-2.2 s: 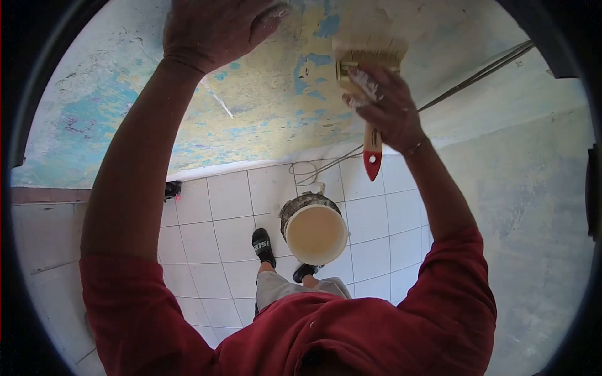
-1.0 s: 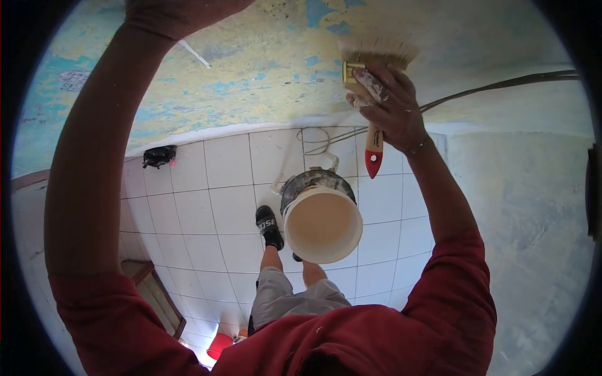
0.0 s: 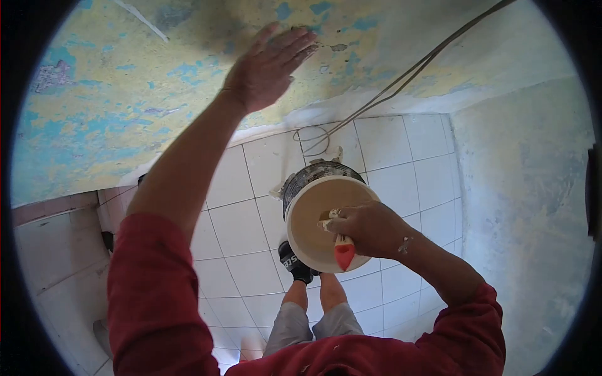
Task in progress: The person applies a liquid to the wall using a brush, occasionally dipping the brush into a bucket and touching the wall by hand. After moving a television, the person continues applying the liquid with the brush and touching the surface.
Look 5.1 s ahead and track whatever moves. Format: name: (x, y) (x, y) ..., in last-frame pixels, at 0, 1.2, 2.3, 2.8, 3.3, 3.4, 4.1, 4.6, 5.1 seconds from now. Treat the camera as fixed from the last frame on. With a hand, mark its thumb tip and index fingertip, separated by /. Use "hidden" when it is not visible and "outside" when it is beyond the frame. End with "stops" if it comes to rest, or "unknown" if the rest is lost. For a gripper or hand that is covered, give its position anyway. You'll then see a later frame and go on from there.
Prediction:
wide paintbrush with red-tipped wooden handle: (339, 233) (378, 221) (388, 60) (351, 102) (387, 57) (418, 36) (435, 7) (365, 71) (371, 74)
left hand: (291, 79)/(314, 48) (281, 12)/outside outside outside outside outside outside outside outside
right hand: (341, 239)/(331, 226) (381, 229)/(368, 216) (368, 56)/(372, 41) (347, 104)/(337, 97) (375, 53)/(373, 43) (379, 37)/(377, 27) outside (355, 80)/(347, 71) (364, 81)/(355, 70)

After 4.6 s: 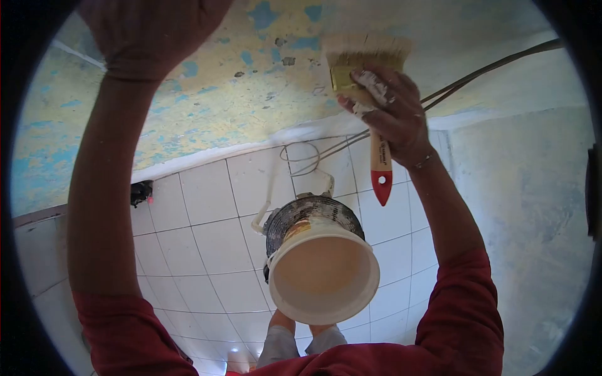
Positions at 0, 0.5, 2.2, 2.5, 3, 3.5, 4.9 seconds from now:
wide paintbrush with red-tipped wooden handle: (373, 105) (380, 108) hidden (455, 82) hidden (486, 39) outside

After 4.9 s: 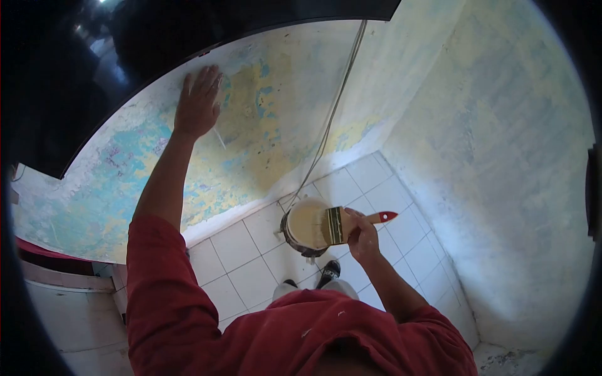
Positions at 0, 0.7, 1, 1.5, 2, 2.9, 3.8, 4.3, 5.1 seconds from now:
wide paintbrush with red-tipped wooden handle: (352, 223) (333, 215) (331, 212) (317, 207) (317, 209) (322, 212) (317, 207) (317, 198) (278, 125)
left hand: (216, 104)/(220, 75) (206, 102)/(209, 78) (204, 103)/(206, 79) (195, 111)/(199, 85) (195, 121)/(199, 97) (208, 98)/(210, 72) (135, 143)/(133, 124) (183, 107)/(165, 90) (171, 109)/(169, 88)
right hand: (355, 214)/(347, 211) (326, 219)/(328, 211) (324, 210)/(327, 208) (310, 203)/(314, 198) (308, 207)/(311, 201) (316, 209)/(318, 203) (312, 203)/(313, 197) (314, 196)/(316, 186) (287, 121)/(286, 108)

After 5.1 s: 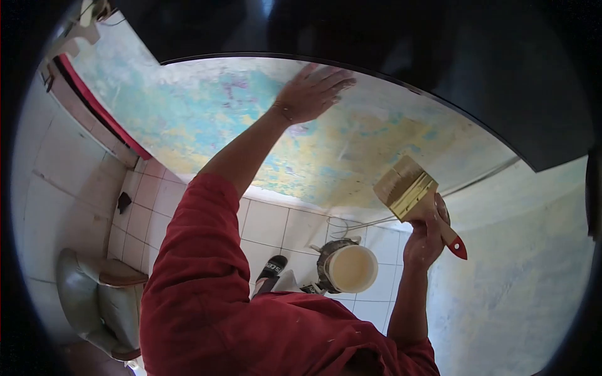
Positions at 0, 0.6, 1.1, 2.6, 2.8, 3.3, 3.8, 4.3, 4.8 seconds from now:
wide paintbrush with red-tipped wooden handle: (421, 205) (411, 222) (409, 257) (354, 265) (365, 275) (404, 222) (407, 180) (405, 192) (435, 168)
left hand: (337, 100)/(351, 81) (271, 78)/(248, 53) (427, 139)/(446, 126) (323, 149)/(341, 139) (337, 136)/(355, 124) (360, 110)/(382, 100) (365, 107)/(383, 100) (375, 115)/(393, 106) (373, 115)/(387, 105)
right hand: (433, 212)/(434, 194) (415, 227)/(422, 211) (414, 260)/(415, 252) (349, 261)/(353, 260) (368, 274)/(369, 271) (407, 233)/(413, 218) (406, 187)/(416, 184) (404, 196)/(410, 192) (431, 173)/(440, 173)

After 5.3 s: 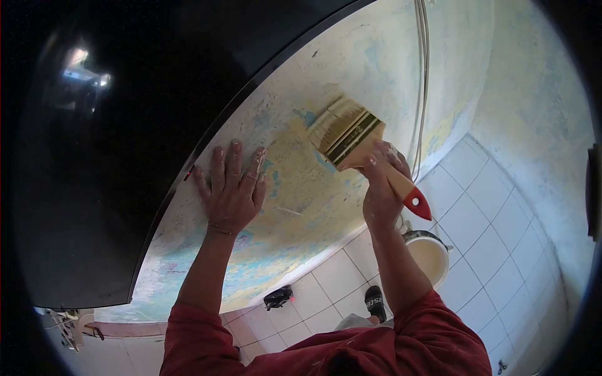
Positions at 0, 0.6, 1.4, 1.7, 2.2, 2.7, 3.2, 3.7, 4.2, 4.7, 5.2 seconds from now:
wide paintbrush with red-tipped wooden handle: (367, 152) (338, 113) (379, 168) (426, 254) (415, 264) (439, 260) (396, 187) (353, 169) (333, 177) (358, 197) (346, 185)
left hand: (258, 177)/(259, 152) (263, 176)/(263, 148) (290, 182)/(292, 156) (380, 248)/(375, 232) (396, 255)/(394, 252) (396, 252)/(389, 247) (273, 166)/(270, 141) (277, 185)/(271, 177) (248, 175)/(246, 159) stops
right hand: (365, 157)/(369, 144) (337, 118)/(342, 105) (371, 172)/(383, 153) (425, 255)/(427, 243) (415, 269)/(413, 263) (443, 262)/(441, 252) (407, 200)/(410, 179) (349, 173)/(356, 154) (328, 181)/(339, 158) (351, 196)/(357, 185) (343, 188)/(348, 179)

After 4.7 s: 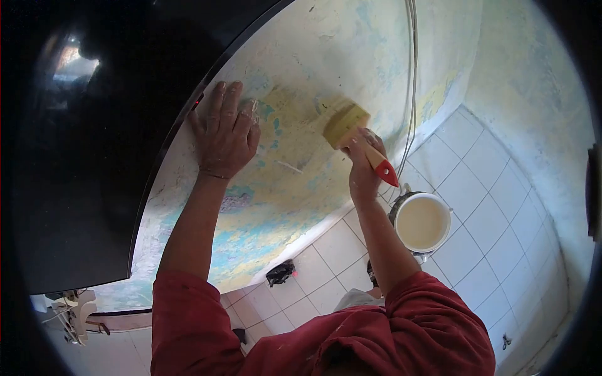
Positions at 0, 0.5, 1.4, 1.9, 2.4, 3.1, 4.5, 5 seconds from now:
wide paintbrush with red-tipped wooden handle: (357, 140) (345, 129) (362, 151) (341, 151) (343, 140) (361, 117) (326, 93) (361, 148)
right hand: (351, 139)/(355, 130) (342, 132)/(346, 124) (355, 156)/(358, 151) (337, 152)/(339, 148) (335, 141)/(337, 136) (352, 116)/(353, 112) (330, 98)/(339, 85) (356, 151)/(360, 145)

